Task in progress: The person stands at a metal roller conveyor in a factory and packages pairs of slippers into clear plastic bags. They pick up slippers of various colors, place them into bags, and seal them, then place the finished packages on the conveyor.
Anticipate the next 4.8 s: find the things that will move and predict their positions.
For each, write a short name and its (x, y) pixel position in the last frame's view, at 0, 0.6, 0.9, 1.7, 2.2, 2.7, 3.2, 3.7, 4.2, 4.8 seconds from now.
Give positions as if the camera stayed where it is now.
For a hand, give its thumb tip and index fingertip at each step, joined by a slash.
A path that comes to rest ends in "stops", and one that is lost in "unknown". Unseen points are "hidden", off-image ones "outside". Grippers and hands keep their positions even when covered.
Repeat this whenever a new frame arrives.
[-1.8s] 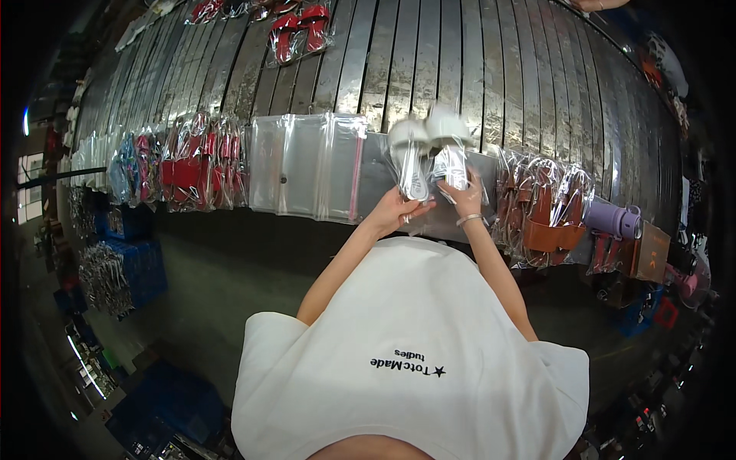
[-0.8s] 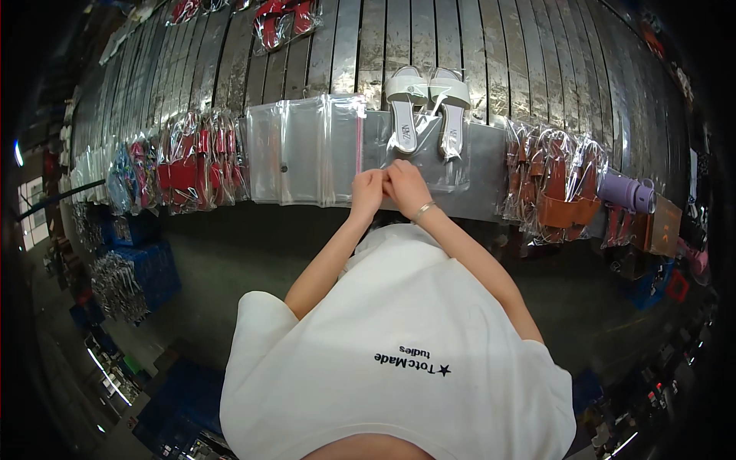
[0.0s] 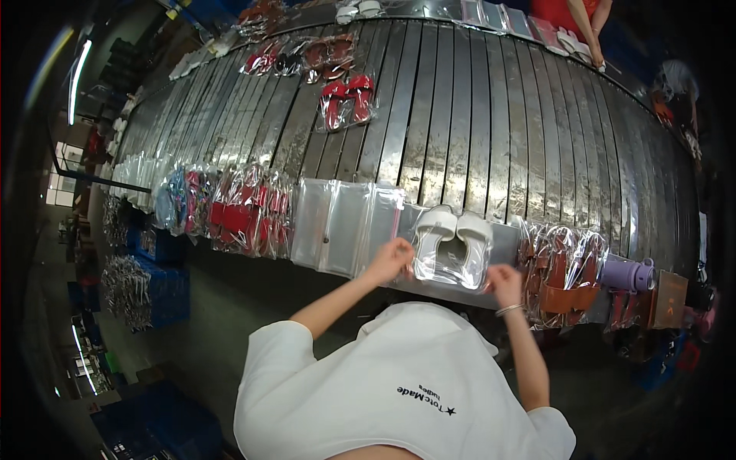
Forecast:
pair of white slippers in a clear plastic bag: (452, 247) (471, 174) (434, 118) (417, 121) stops
stack of bagged brown slippers: (560, 274) (560, 274) (560, 274) (551, 266) (526, 238) (513, 238) (492, 249) (398, 103) (314, 32) (313, 49)
left hand: (409, 256)/(408, 261) (437, 176)/(434, 179) (411, 120)/(405, 126) (535, 281)/(515, 245) (525, 222)/(523, 203) (482, 284)/(479, 287) (478, 262)/(461, 257) (398, 109)/(393, 117) (300, 1)/(313, 3) (291, 29)/(298, 32)
right hand: (487, 271)/(486, 274) (549, 240)/(565, 220) (602, 299)/(615, 285) (578, 285)/(564, 282) (524, 290)/(508, 285) (529, 231)/(529, 194) (530, 252)/(524, 247) (483, 143)/(480, 146) (344, 16)/(343, 22) (331, 32)/(328, 38)

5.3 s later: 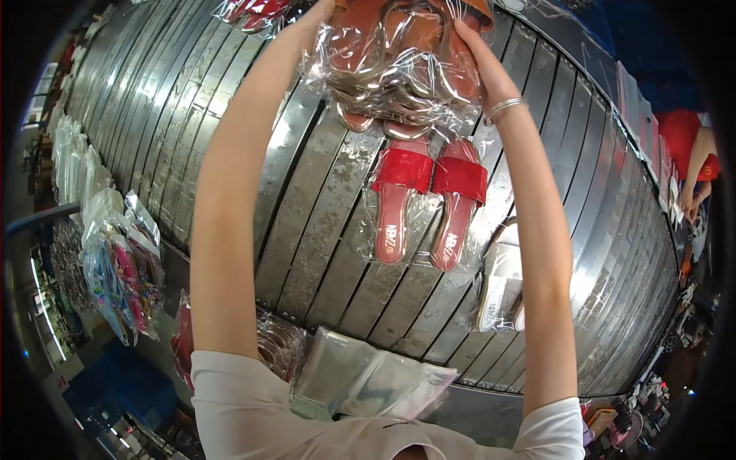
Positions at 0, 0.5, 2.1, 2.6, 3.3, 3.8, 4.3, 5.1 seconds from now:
stack of bagged brown slippers: (397, 60) (409, 62) hidden (416, 57) stops
right hand: (459, 26)/(442, 35) (477, 30)/(456, 31) (344, 455)/(336, 454) (466, 435)/(465, 433) (486, 415)/(489, 408) (514, 404)/(521, 403) (504, 408)/(521, 403) (503, 407)/(521, 402)

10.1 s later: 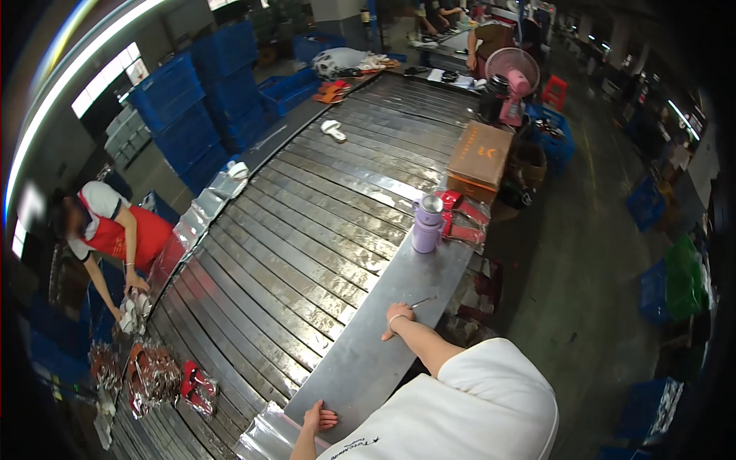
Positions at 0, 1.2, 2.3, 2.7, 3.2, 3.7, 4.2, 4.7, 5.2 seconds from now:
left hand: (320, 402)/(332, 414) (338, 377)/(341, 392) (329, 410)/(335, 421) (335, 408)/(341, 419) (335, 406)/(342, 417) (334, 409)/(340, 421) stops
right hand: (385, 339)/(399, 308) (390, 316)/(395, 315) (390, 342)/(402, 312) (396, 339)/(409, 308) (396, 337)/(408, 307) (396, 340)/(408, 310) stops

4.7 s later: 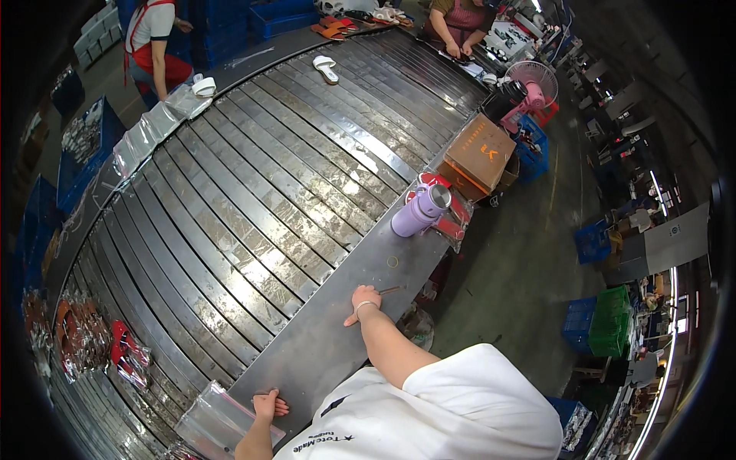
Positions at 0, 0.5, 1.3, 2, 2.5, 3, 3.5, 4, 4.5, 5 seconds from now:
right hand: (348, 325)/(365, 294) (348, 325)/(365, 294) (348, 325)/(364, 294) (349, 324)/(363, 293) (349, 324)/(364, 292) (349, 322)/(364, 291) (350, 321)/(366, 289) (351, 322)/(367, 290) (348, 317)/(359, 294) (247, 243)/(263, 235)

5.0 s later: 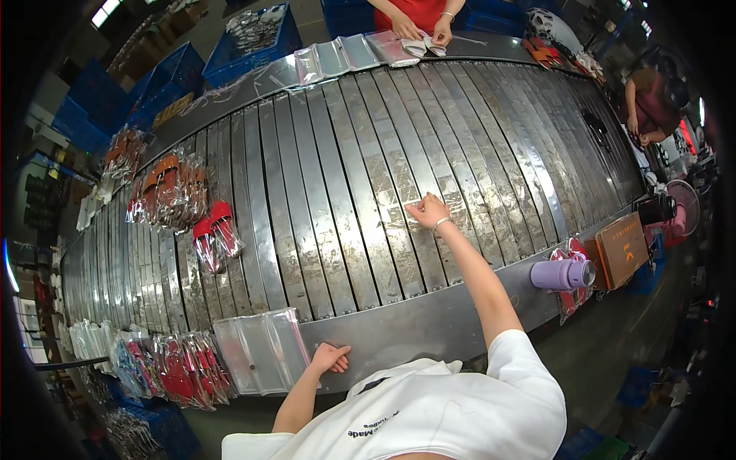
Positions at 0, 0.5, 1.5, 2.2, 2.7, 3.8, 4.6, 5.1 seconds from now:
glossy black slipper: hidden hidden hidden hidden hidden hidden (383, 138) (371, 233)
glossy black slipper: hidden hidden hidden hidden hidden hidden (366, 128) (324, 180)
left hand: (349, 348)/(345, 362) (349, 348)/(345, 363) (349, 345)/(340, 359) (344, 343)/(337, 351) (347, 349)/(342, 361) (345, 346)/(341, 359) (347, 350)/(347, 363) (286, 277)/(283, 259)
right hand: (406, 209)/(421, 210) (404, 224)/(422, 229) (409, 259)/(418, 247) (428, 316)/(445, 294) (432, 328)/(448, 304) (433, 327)/(449, 303) (368, 162)/(384, 160) (392, 266)/(389, 249)

